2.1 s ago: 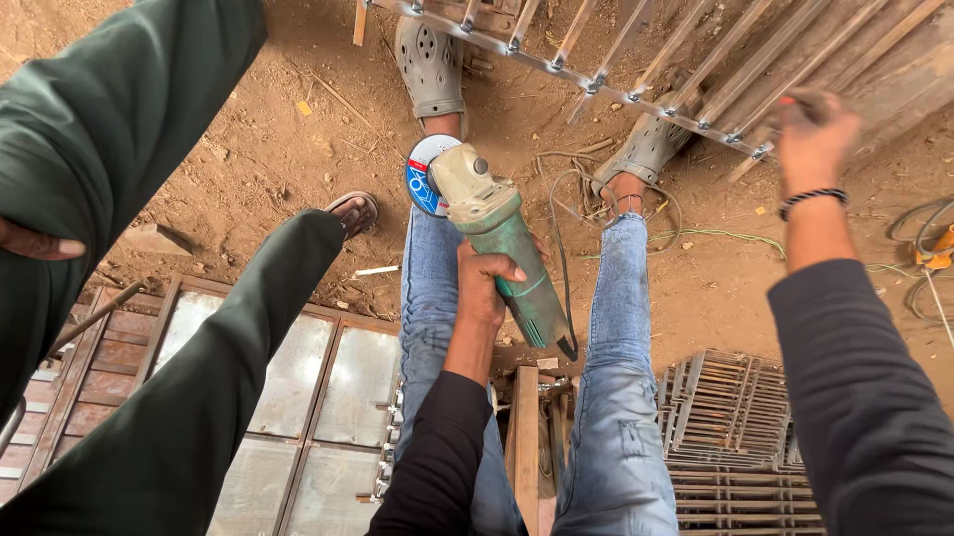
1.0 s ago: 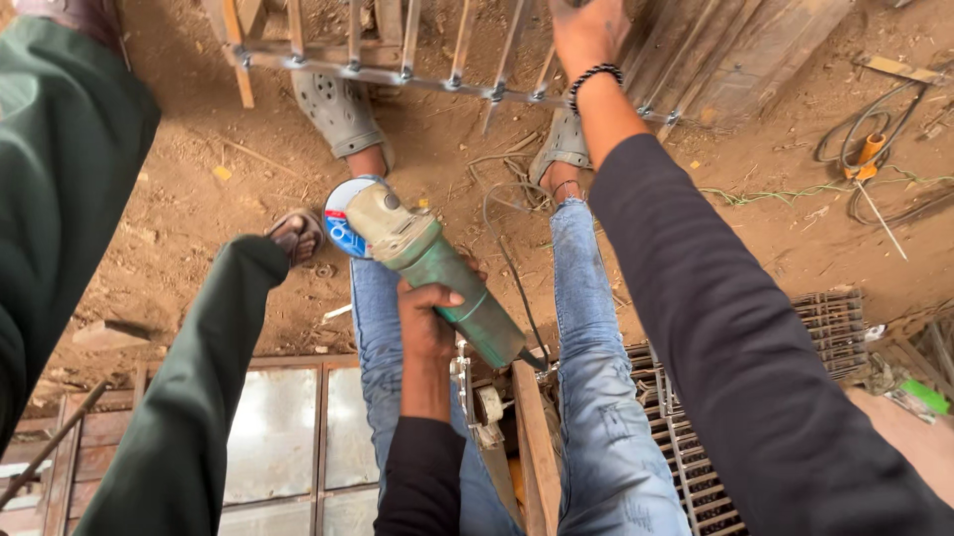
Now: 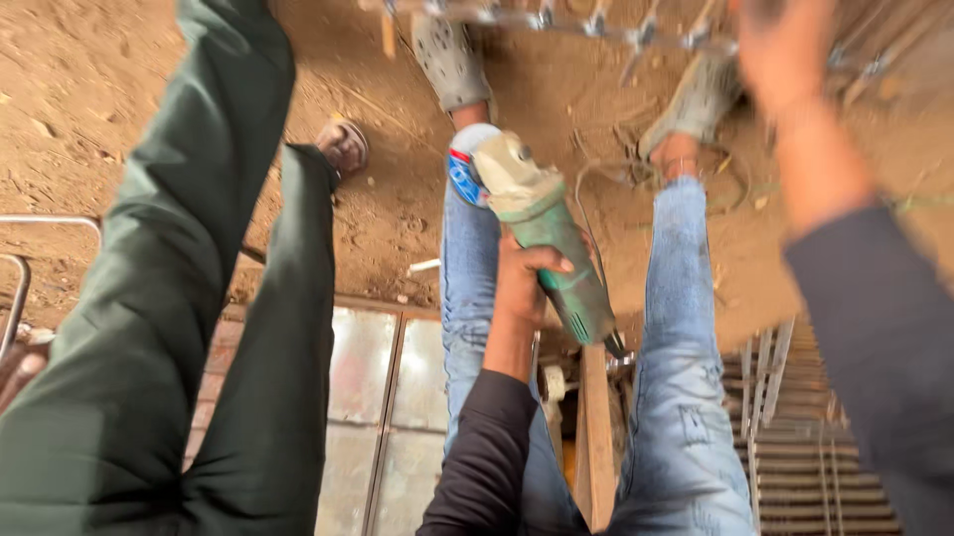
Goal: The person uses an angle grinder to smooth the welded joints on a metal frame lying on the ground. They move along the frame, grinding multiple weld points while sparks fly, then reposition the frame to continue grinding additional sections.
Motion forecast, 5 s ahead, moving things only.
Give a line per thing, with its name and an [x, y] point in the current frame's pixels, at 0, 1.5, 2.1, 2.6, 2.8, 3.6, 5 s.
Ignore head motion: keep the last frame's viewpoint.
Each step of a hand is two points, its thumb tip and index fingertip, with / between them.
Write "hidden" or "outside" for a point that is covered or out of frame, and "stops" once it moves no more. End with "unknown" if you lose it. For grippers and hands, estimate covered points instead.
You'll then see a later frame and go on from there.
green angle grinder: [537, 217] [591, 174] [579, 166] [576, 163] [573, 167] [574, 165] [572, 155]
welded metal bar frame: [644, 22] hidden [556, 110] stops
left hand: [560, 267]/[571, 232] [549, 265]/[542, 264] [586, 179]/[563, 164] [585, 174]/[570, 164] stops
right hand: [730, 44]/[693, 34] [560, 182]/[575, 170] [548, 174]/[584, 151] [562, 166]/[581, 150] [569, 162]/[587, 151] [565, 162]/[580, 147] [562, 165]/[580, 153]

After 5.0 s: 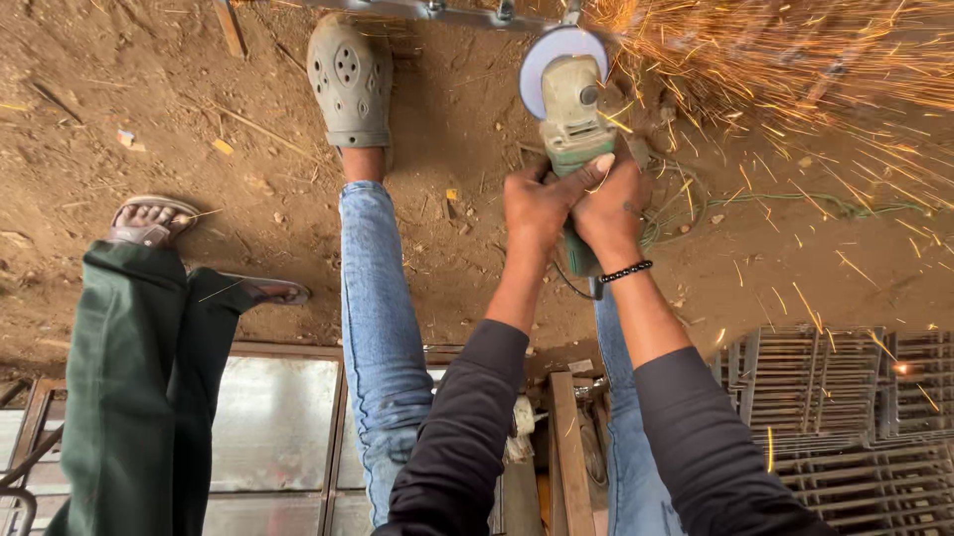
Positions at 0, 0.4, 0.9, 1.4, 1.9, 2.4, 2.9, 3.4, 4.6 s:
green angle grinder: [581, 155] [582, 167] [578, 166] [577, 179] [581, 167] [577, 161] [577, 162] [577, 159] [559, 144]
left hand: [605, 168]/[584, 159] [601, 162]/[577, 151] [600, 175]/[580, 166] [596, 178]/[579, 166] [599, 179]/[582, 166] [597, 178]/[578, 166] [598, 176]/[579, 162] [597, 177]/[576, 168] [580, 161]/[555, 161]
right hand: [569, 168]/[589, 153] [573, 166]/[583, 163] [562, 173]/[586, 150] [563, 172]/[586, 148] [572, 171]/[586, 149] [566, 172]/[582, 153] [564, 170]/[581, 157] [565, 170]/[580, 149] [552, 152]/[571, 129]

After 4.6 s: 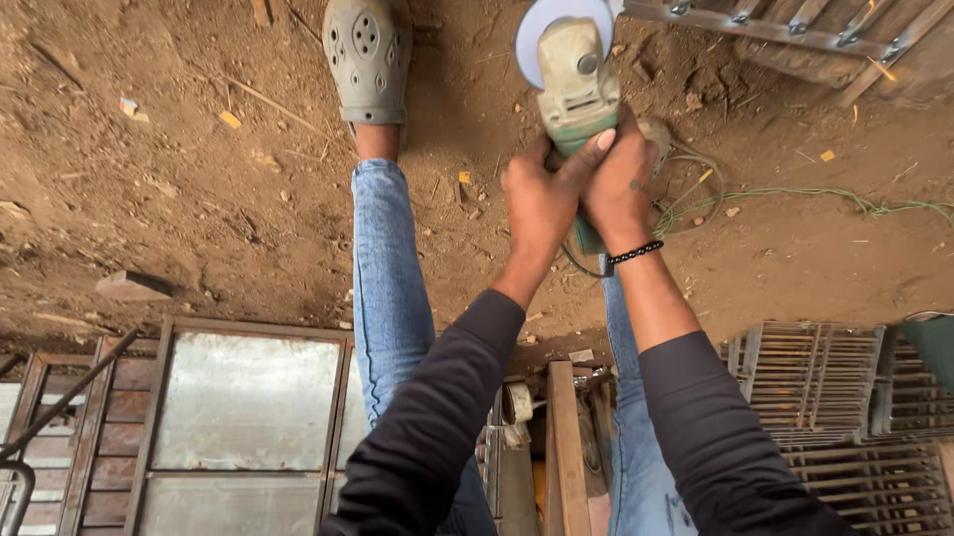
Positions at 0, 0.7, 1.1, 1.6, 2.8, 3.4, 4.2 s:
green angle grinder: [581, 127] [579, 139] [577, 128] [578, 136] [579, 123] [549, 124] [560, 129]
left hand: [603, 145]/[575, 144] [606, 142]/[570, 156] [604, 144]/[570, 153] [603, 141]/[569, 152] [604, 143]/[571, 152] [575, 135]/[545, 141] [582, 129]/[551, 124]
right hand: [574, 135]/[594, 112] [574, 136]/[590, 115] [576, 134]/[592, 114] [584, 132]/[594, 111] [580, 136]/[591, 116] [557, 127]/[568, 110] [563, 114]/[566, 93]

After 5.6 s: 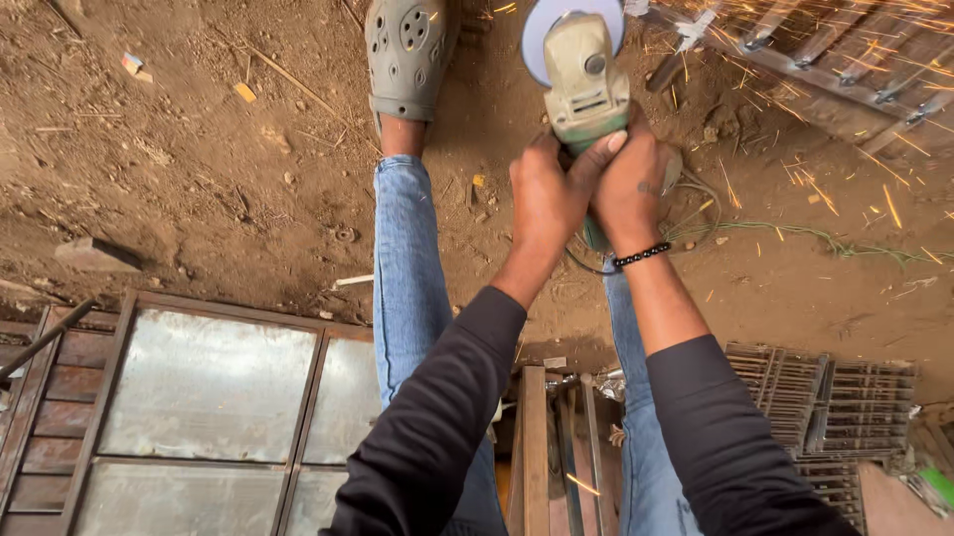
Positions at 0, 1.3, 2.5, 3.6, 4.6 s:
green angle grinder: [590, 128] [571, 105] [566, 94] [561, 97] [527, 82]
left hand: [620, 124]/[579, 130] [596, 108]/[558, 110] [592, 105]/[557, 111] [582, 96]/[551, 98] [551, 87]/[523, 92]
right hand: [596, 115]/[606, 95] [578, 94]/[589, 78] [571, 97]/[581, 77] [572, 90]/[581, 73] [542, 79]/[553, 59]

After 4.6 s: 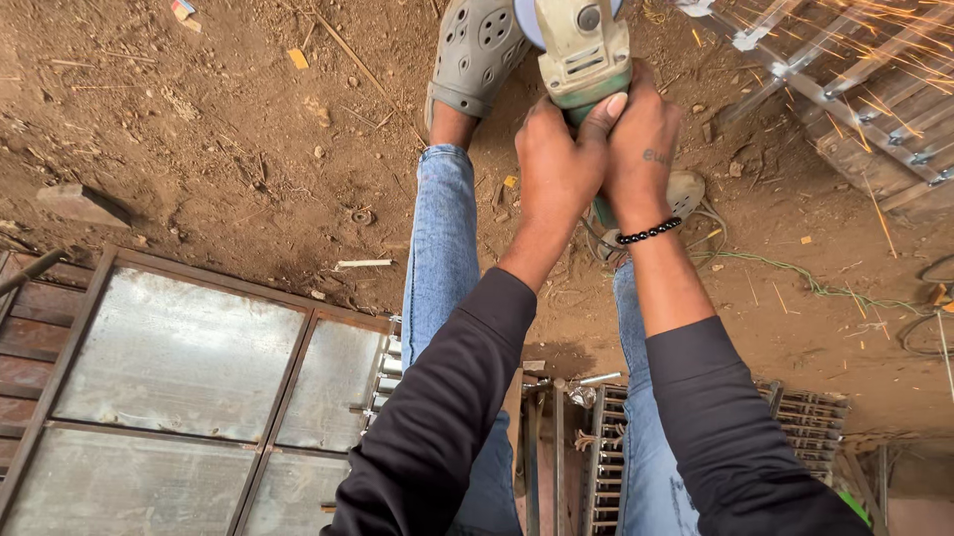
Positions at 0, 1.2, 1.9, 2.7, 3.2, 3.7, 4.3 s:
green angle grinder: [589, 89] [599, 71] [590, 58] [573, 55] [564, 55] [563, 48] [571, 43]
left hand: [618, 99]/[583, 98] [623, 86]/[580, 95] [619, 78]/[570, 93] [604, 53]/[557, 63] [596, 51]/[548, 76] stops
right hand: [603, 89]/[616, 71] [603, 85]/[620, 66] [596, 77]/[613, 60] [583, 51]/[602, 36] [574, 58]/[591, 27] [571, 58]/[590, 36] [575, 50]/[586, 51]

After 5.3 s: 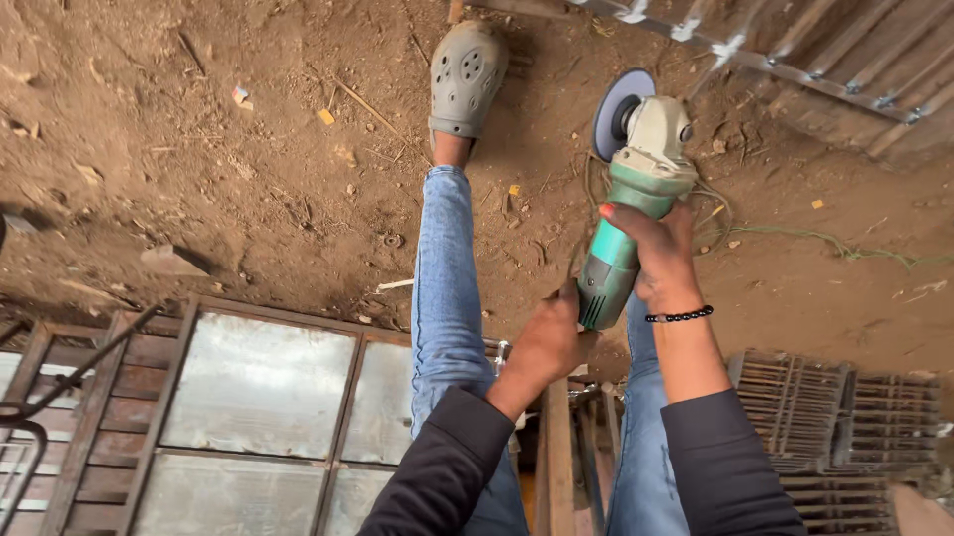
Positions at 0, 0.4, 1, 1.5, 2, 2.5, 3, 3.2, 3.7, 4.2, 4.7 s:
green angle grinder: [641, 194] [715, 255] [750, 214] [788, 195] [767, 184] [755, 181] [747, 174] [741, 166] [748, 173] stops
left hand: [603, 326]/[574, 278] [634, 368]/[629, 324] [684, 303]/[666, 283] [708, 286]/[685, 288] [810, 210]/[740, 180] [788, 197]/[715, 189] [786, 192]/[717, 192] stops
right hand: [612, 210]/[624, 182] [695, 267]/[697, 253] [743, 218]/[762, 195] [765, 191]/[787, 176] [776, 180]/[763, 169] [775, 172]/[765, 163] [754, 178]/[744, 182] [743, 178]/[733, 200] [746, 175]/[752, 164] [756, 169]/[757, 161] [764, 168]/[761, 161]

